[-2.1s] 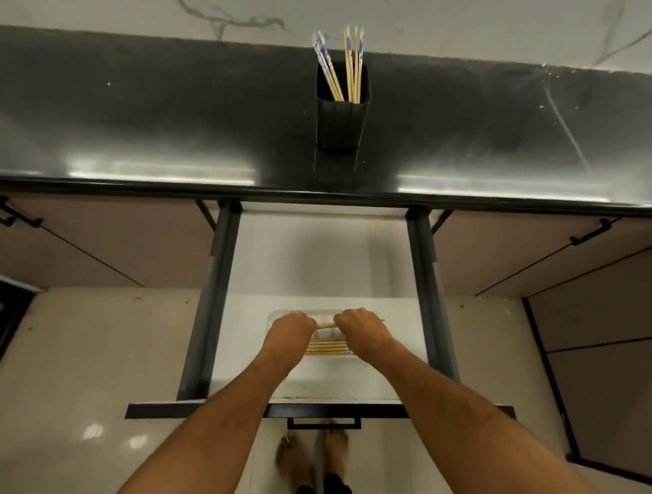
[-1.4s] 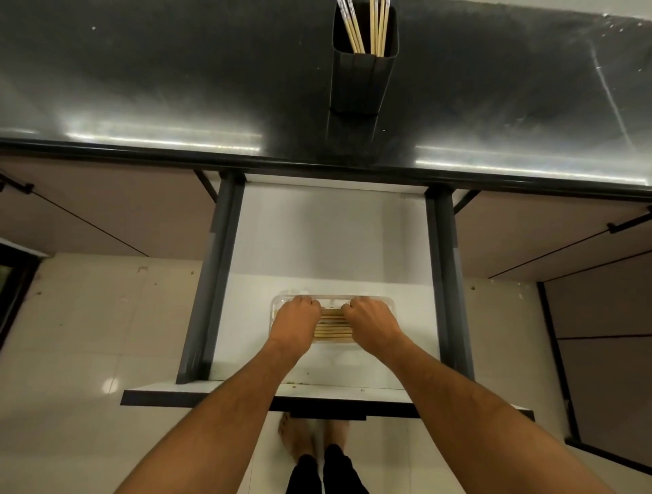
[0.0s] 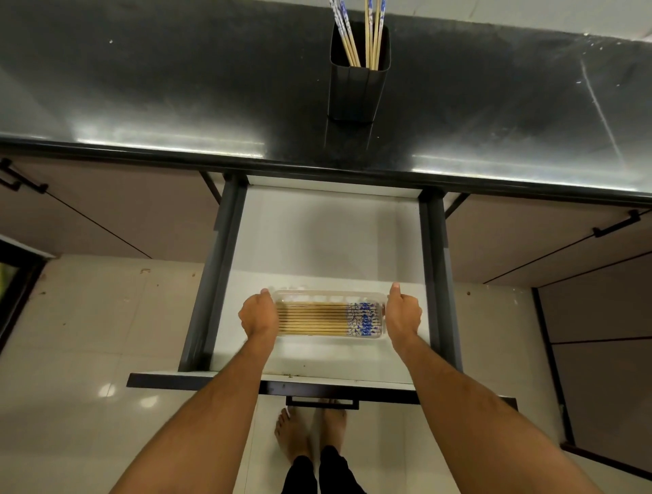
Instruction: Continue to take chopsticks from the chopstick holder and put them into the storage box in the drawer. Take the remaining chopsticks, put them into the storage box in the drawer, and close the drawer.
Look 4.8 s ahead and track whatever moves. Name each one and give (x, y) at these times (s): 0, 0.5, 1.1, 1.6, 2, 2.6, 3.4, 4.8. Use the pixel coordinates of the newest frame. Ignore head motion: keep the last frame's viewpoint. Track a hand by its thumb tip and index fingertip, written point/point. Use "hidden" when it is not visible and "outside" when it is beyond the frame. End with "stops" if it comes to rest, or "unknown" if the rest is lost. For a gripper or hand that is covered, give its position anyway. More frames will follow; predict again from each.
bunch of wooden chopsticks with blue patterned ends: (370, 48) (370, 48) (370, 48) (370, 48) (370, 48) (355, 29) (355, 28) (372, 21)
left hand: (262, 291)/(272, 304) (265, 290)/(276, 303) (283, 205)/(277, 196) (345, 21)/outside outside (343, 1)/outside outside outside
right hand: (398, 285)/(385, 304) (392, 284)/(381, 303) (380, 209)/(389, 214) (400, 28)/(417, 6) outside (350, 13)/(360, 3) (345, 16)/outside outside

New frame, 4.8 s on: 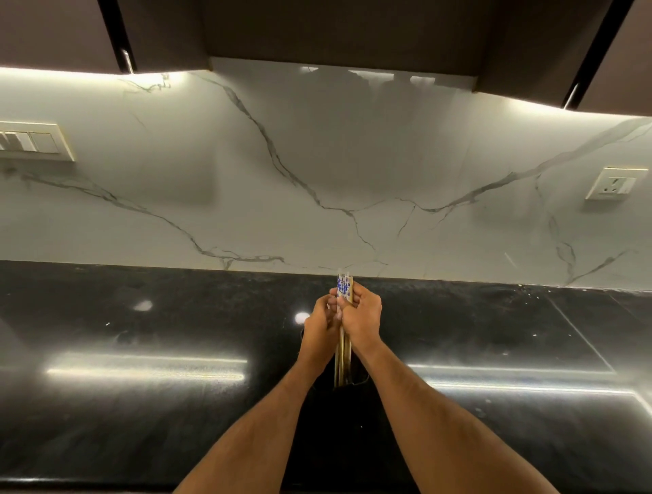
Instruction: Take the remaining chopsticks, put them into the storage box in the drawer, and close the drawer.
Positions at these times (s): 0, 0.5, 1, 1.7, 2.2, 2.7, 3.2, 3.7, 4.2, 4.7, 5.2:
bunch of wooden chopsticks with blue patterned ends: (343, 331) (349, 317) (353, 340) (346, 338) (337, 340) (341, 343) (362, 376) (360, 380) (365, 381) (366, 387) (356, 419)
left hand: (342, 313)/(341, 298) (350, 306)/(360, 312) (356, 331)/(366, 334) (340, 321)/(353, 318) (330, 325)/(339, 323) (339, 324)/(352, 323) (369, 366)/(381, 365) (369, 366)/(381, 368) (373, 369)/(387, 371) (376, 372)/(391, 377) (382, 420)/(384, 428)
right hand: (341, 298)/(341, 284) (352, 276)/(350, 260) (384, 290)/(370, 282) (397, 325)/(397, 317) (377, 354)/(373, 351) (360, 375)/(361, 371) (374, 333)/(385, 277) (370, 327)/(370, 297) (372, 325)/(378, 294) (380, 334)/(385, 299) (427, 291)/(388, 316)

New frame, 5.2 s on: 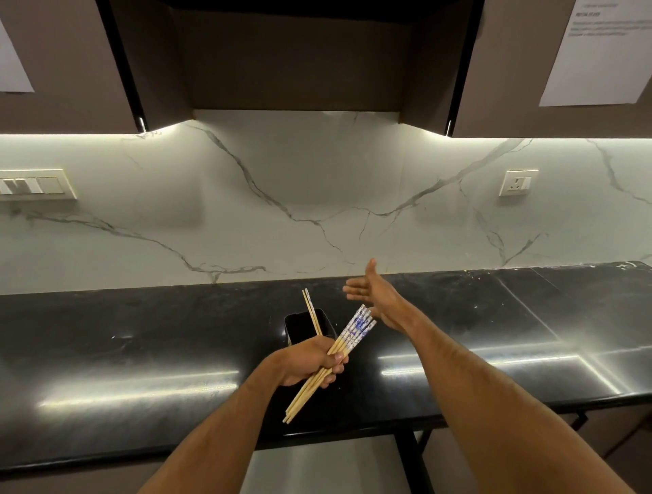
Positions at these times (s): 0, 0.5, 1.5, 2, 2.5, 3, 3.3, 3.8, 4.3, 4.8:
bunch of wooden chopsticks with blue patterned ends: (328, 364) (320, 376) (331, 371) (322, 403) (315, 447) outside outside outside stops
left hand: (344, 357)/(347, 363) (338, 368)/(343, 369) (320, 376)/(323, 376) (320, 412)/(321, 408) (308, 466)/(314, 456) outside outside outside outside outside
right hand: (367, 264)/(345, 290) (341, 293)/(327, 324) (348, 379)/(343, 378) (349, 371)/(350, 366) (366, 398)/(358, 406) outside outside outside outside outside

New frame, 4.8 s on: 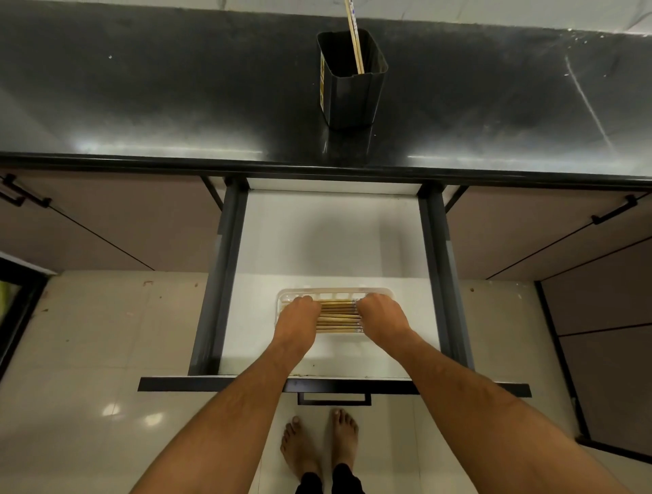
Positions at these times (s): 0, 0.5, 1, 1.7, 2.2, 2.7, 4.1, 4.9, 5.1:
pair of wooden chopsticks: (356, 42) (356, 42) (356, 42) (356, 42) (356, 42) (356, 42) (358, 37) outside outside
left hand: (313, 314)/(318, 310) (273, 289)/(264, 293) (276, 307)/(280, 316) (281, 293)/(280, 298) (304, 167)/(290, 145) outside (349, 5)/(354, 8) outside outside
right hand: (367, 315)/(361, 312) (410, 283)/(402, 299) (399, 288)/(389, 310) (384, 282)/(391, 292) (384, 184)/(401, 175) outside outside/(352, 3) outside outside

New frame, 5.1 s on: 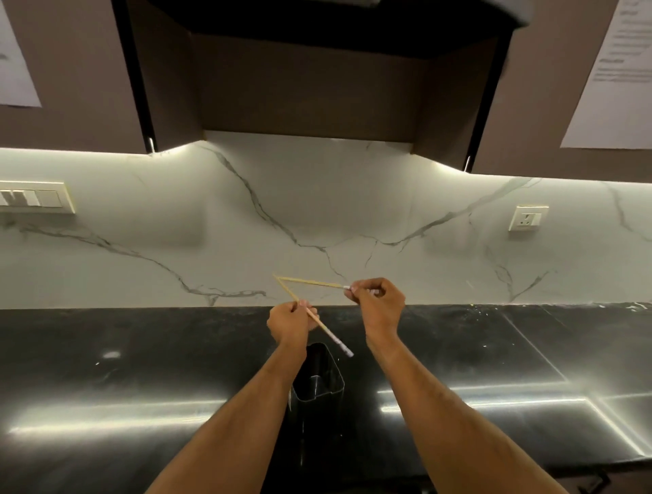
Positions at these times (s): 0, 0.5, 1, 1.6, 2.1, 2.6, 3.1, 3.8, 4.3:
pair of wooden chopsticks: (317, 299) (309, 311) (303, 315) (298, 323) (293, 334) (295, 377) (310, 477) outside outside
left hand: (301, 303)/(307, 308) (300, 312)/(307, 308) (302, 315)/(304, 311) (298, 328)/(299, 321) (293, 338)/(293, 336) (284, 383)/(286, 389) (302, 491)/(305, 478) outside outside
right hand: (353, 290)/(359, 286) (353, 321)/(351, 313) (345, 341)/(342, 333) (338, 353)/(333, 351) (337, 358)/(334, 357) (337, 378)/(331, 384) (351, 490)/(344, 487) outside outside

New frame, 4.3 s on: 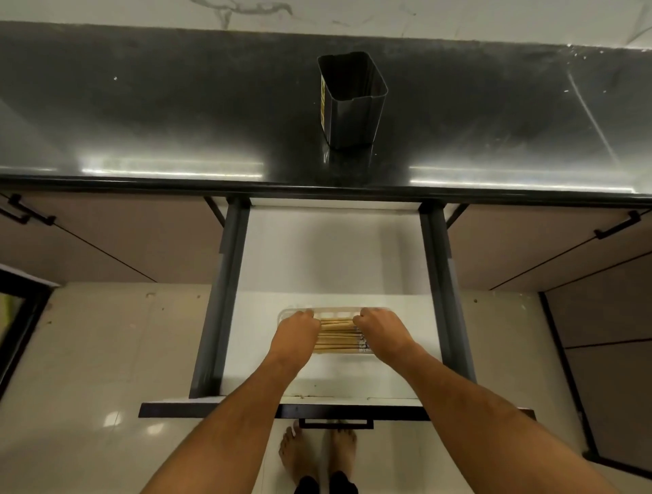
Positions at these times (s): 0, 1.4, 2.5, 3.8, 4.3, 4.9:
clear plastic storage box: (335, 333) (339, 332) (336, 329) (338, 295) stops
white drawer with black handle: (334, 306) (334, 306) (334, 306) (334, 306) (335, 305) (334, 259)
left hand: (307, 335)/(314, 325) (277, 311)/(289, 325) (284, 318)/(288, 320) (311, 472)/(324, 437) (313, 453)/(331, 416) (327, 367)/(332, 350)
right hand: (367, 329)/(360, 324) (402, 306)/(386, 326) (388, 311)/(389, 320) (352, 460)/(348, 428) (352, 448)/(339, 422) (349, 364)/(335, 345)

